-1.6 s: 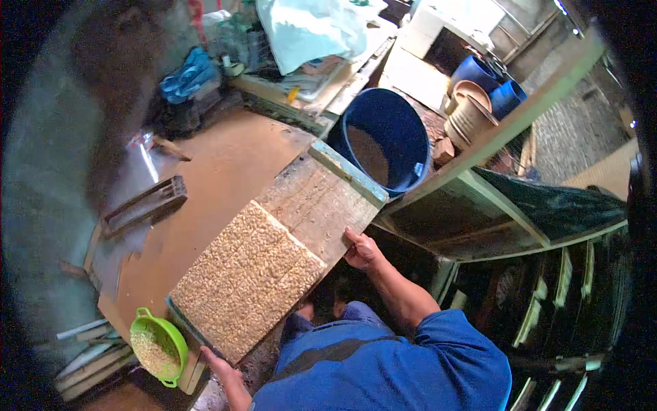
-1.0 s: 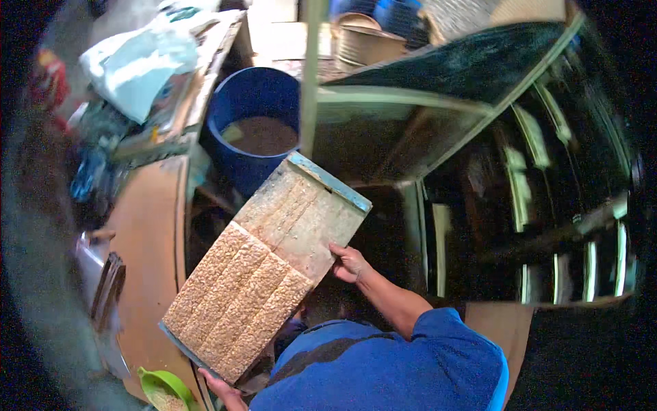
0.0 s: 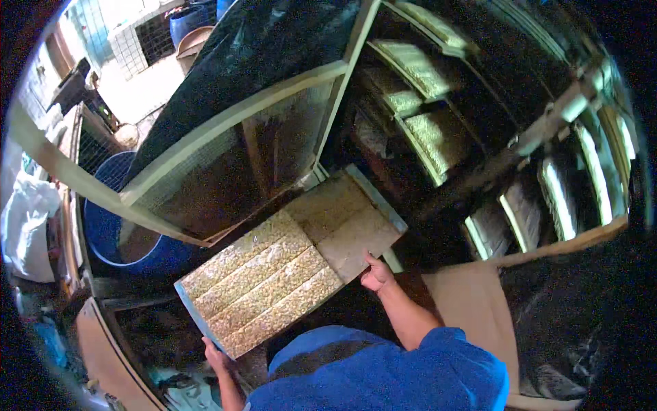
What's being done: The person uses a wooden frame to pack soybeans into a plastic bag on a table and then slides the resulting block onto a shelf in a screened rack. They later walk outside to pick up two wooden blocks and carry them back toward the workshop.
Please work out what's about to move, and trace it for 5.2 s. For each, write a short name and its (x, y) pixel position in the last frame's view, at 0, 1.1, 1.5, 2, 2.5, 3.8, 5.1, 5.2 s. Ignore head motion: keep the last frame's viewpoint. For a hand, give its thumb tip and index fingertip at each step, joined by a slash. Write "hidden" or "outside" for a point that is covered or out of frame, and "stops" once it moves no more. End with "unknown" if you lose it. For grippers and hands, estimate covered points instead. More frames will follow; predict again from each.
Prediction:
wooden board with bagged soybeans: (291, 261) (293, 264) (311, 242) (322, 229) (326, 228) (337, 213) (351, 192) (356, 188)
right hand: (365, 251)/(360, 247) (375, 228)/(365, 230) (391, 210)/(382, 212) (401, 202)/(390, 203) (407, 204)/(397, 204) (360, 269)/(345, 271) (367, 247)/(361, 244) (371, 244)/(365, 243)

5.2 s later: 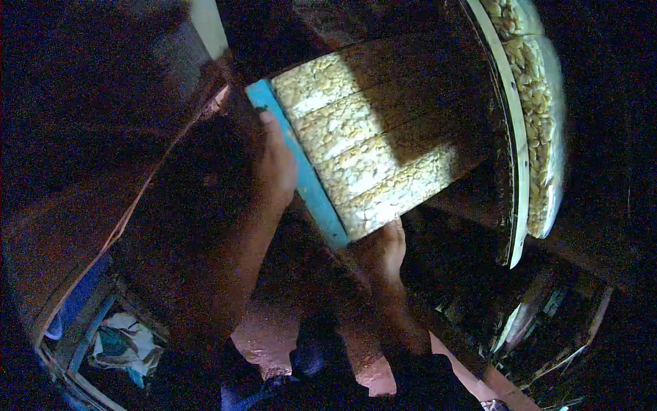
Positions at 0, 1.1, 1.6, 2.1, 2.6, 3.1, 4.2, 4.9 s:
wooden board with bagged soybeans: (395, 132) (418, 120) (421, 122) (429, 118) (430, 112) (432, 110) (451, 108) (410, 85)
left hand: (264, 117)/(266, 113) (315, 81)/(310, 88) (336, 78)/(316, 81) (365, 139)/(332, 103) (384, 147)/(348, 107) (395, 155)/(385, 136) (173, 353)/(170, 345) unknown
right hand: (387, 220)/(380, 207) (413, 201)/(406, 189) (429, 192)/(420, 184) (427, 199)/(408, 182) (427, 197)/(415, 183) (443, 193)/(429, 182) (412, 167)/(406, 166) (295, 284)/(299, 275)

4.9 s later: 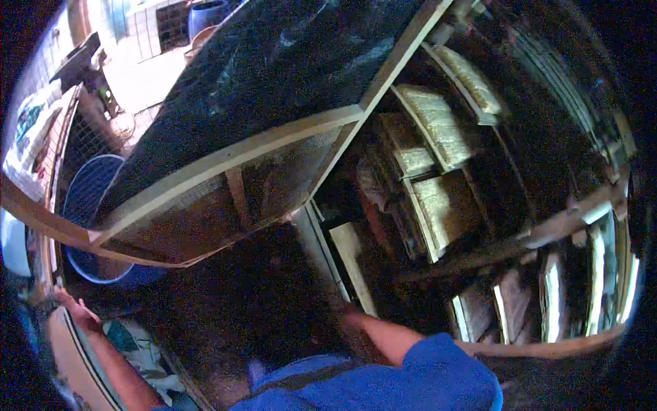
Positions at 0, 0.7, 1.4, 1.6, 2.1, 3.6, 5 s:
wood-framed screen door with black plastic: (226, 154) (230, 164) (292, 222) (325, 268) (402, 296) (404, 298) hidden
left hand: (68, 295)/(59, 286) (72, 256)/(71, 244) (176, 396)/(160, 378) outside outside/(253, 407) outside outside
right hand: (336, 318)/(337, 316) (337, 330)/(342, 325) (345, 349)/(349, 341) (347, 367)/(354, 348) (357, 396)/(394, 408) (487, 330)/(515, 337) (304, 386)/(301, 377)

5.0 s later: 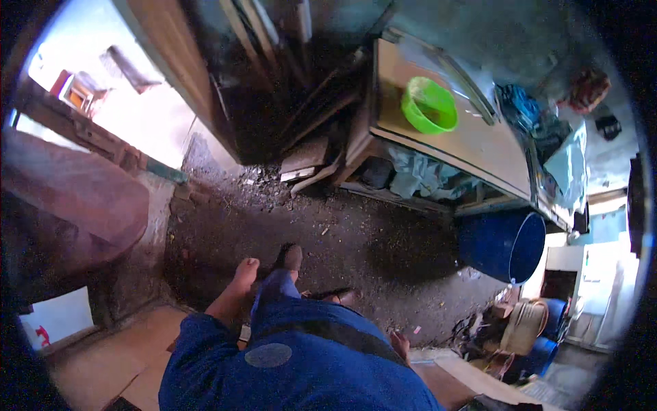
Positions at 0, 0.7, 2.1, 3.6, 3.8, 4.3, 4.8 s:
green plastic colander: (429, 106) (429, 106) (417, 84) stops
left hand: (258, 263)/(257, 264) (233, 277)/(235, 281) (253, 271)/(253, 275) (212, 295)/(219, 295) (200, 280)/(205, 281) (196, 296)/(201, 296) (190, 277)/(194, 277)
right hand: (390, 332)/(391, 330) (396, 221)/(402, 217) (426, 107)/(438, 110) (289, 213)/(294, 204) (273, 200)/(277, 194) (189, 135)/(188, 127) (139, 79)/(140, 75)

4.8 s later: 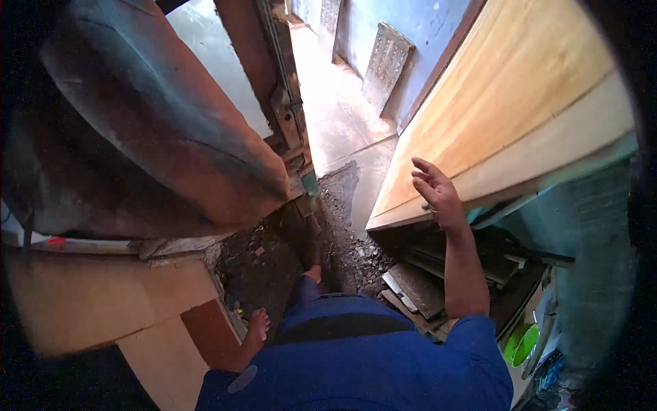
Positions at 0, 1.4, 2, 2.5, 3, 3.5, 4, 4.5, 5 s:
left hand: (262, 307)/(265, 309) (298, 193)/(301, 200) (309, 189)/(314, 198) (323, 186)/(328, 196) (322, 161)/(328, 169) (310, 92)/(310, 101) (312, 104)/(311, 115) (310, 100)/(310, 108) (311, 100)/(312, 106)
right hand: (415, 181)/(414, 162) (422, 158)/(422, 160) (425, 175)/(424, 178) (399, 86)/(399, 88) (387, 65)/(390, 63) (397, 47)/(400, 36) (397, 50)/(402, 40) (397, 51)/(399, 42) (390, 51)/(397, 41)

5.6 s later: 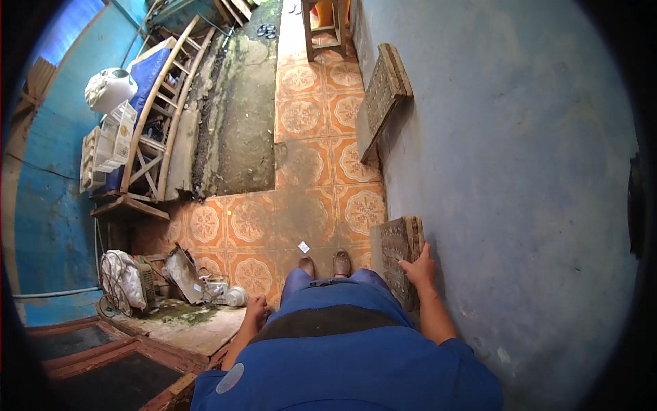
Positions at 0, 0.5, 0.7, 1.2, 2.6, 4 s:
stack of worn wooden boards: (398, 257) (394, 236) (387, 228) (341, 224) (388, 181) (358, 155)
left hand: (265, 294)/(266, 298) (269, 298)/(271, 301) (272, 300)/(274, 304) (269, 304)/(271, 306) (238, 246)/(240, 251) (273, 167)/(264, 156)
right hand: (404, 262)/(425, 244) (414, 236)/(431, 217) (407, 230)/(422, 207) (343, 264)/(331, 231) (399, 171)/(414, 154) (364, 163)/(371, 134)

